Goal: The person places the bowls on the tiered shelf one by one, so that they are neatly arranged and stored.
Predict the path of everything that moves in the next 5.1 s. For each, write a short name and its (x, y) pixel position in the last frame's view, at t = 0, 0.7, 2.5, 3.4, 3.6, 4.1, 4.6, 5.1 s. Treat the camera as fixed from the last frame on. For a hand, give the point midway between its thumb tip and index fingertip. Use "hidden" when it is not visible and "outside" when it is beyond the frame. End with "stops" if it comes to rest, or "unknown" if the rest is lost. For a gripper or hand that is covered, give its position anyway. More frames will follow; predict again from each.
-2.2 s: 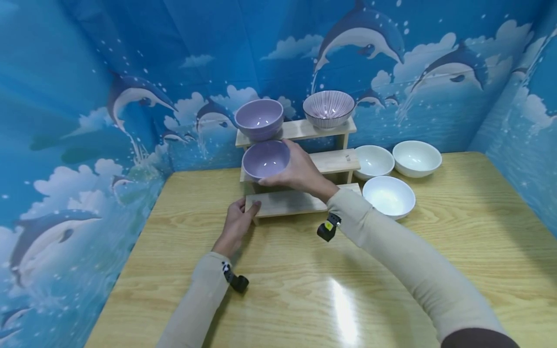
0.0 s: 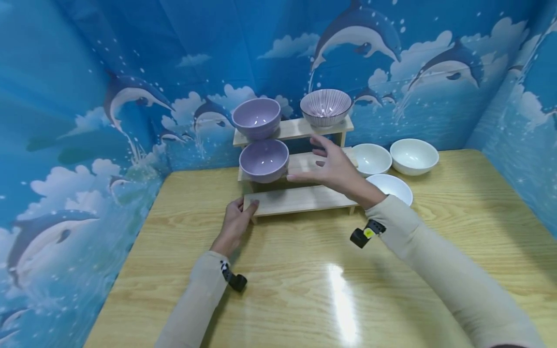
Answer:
right hand: (300, 153) (341, 156) (398, 192) (390, 196) (389, 196) (390, 196) (397, 193) (400, 188)

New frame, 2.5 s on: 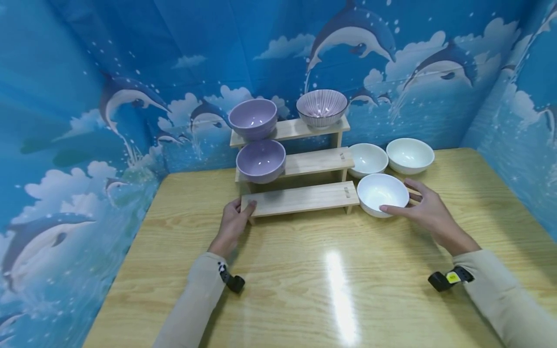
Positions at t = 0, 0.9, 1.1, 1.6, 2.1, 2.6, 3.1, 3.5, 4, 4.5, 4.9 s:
bright white bowl: (383, 195) (381, 195) (381, 195) (382, 195) (387, 192) (391, 188) (387, 180) (382, 172) (366, 166) (352, 161) (342, 157)
right hand: (395, 191) (386, 195) (386, 195) (386, 195) (394, 192) (396, 187) (396, 180) (391, 171) (375, 166) (360, 159) (352, 156)

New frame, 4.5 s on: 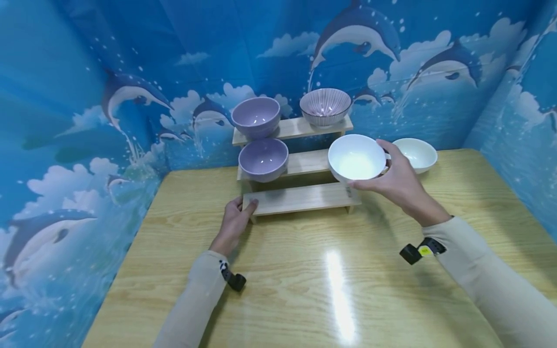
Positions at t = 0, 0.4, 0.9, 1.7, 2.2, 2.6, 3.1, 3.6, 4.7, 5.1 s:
bright white bowl: (357, 160) (347, 157) (340, 155) (333, 152) stops
right hand: (364, 159) (355, 155) (347, 152) (340, 149) (338, 149) (338, 148) (342, 147) (366, 145) (417, 145) (425, 148)

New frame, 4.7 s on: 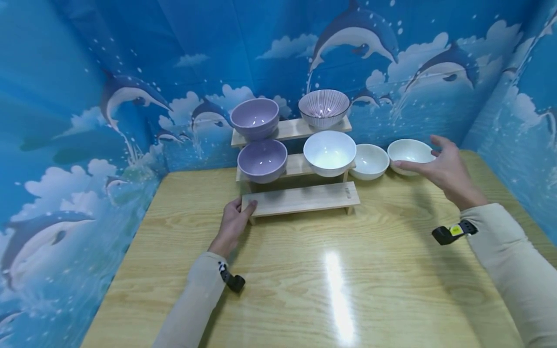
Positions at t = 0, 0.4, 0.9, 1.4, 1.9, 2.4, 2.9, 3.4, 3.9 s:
off-white bowl: (411, 156) (411, 156) (411, 156) (410, 156) (411, 156) (411, 156) (411, 157) (416, 163) (420, 172)

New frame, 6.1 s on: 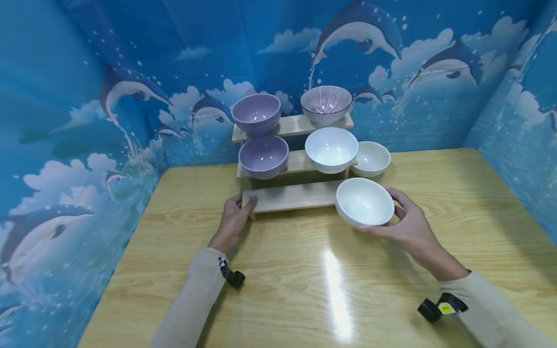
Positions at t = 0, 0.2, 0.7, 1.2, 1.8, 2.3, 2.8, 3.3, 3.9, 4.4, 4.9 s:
off-white bowl: (365, 204) (353, 204) (321, 206) (300, 204) (287, 201) (280, 199) (278, 197) stops
right hand: (372, 206) (359, 206) (326, 206) (306, 204) (294, 200) (287, 198) (281, 197) (278, 195) (278, 193) (277, 193) (289, 196)

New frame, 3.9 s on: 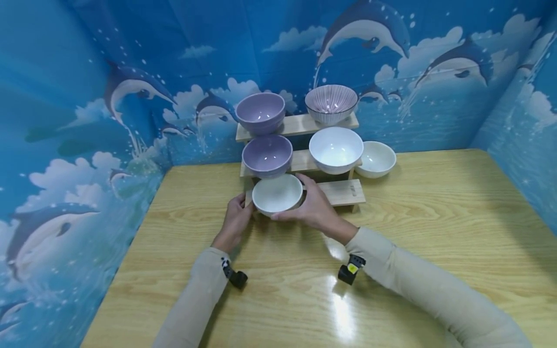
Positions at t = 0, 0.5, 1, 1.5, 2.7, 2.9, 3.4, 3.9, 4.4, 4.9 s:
right hand: (282, 193) (281, 193) (293, 196) (321, 206) (391, 173) (392, 167) (381, 159) (373, 159) (377, 160) (388, 163)

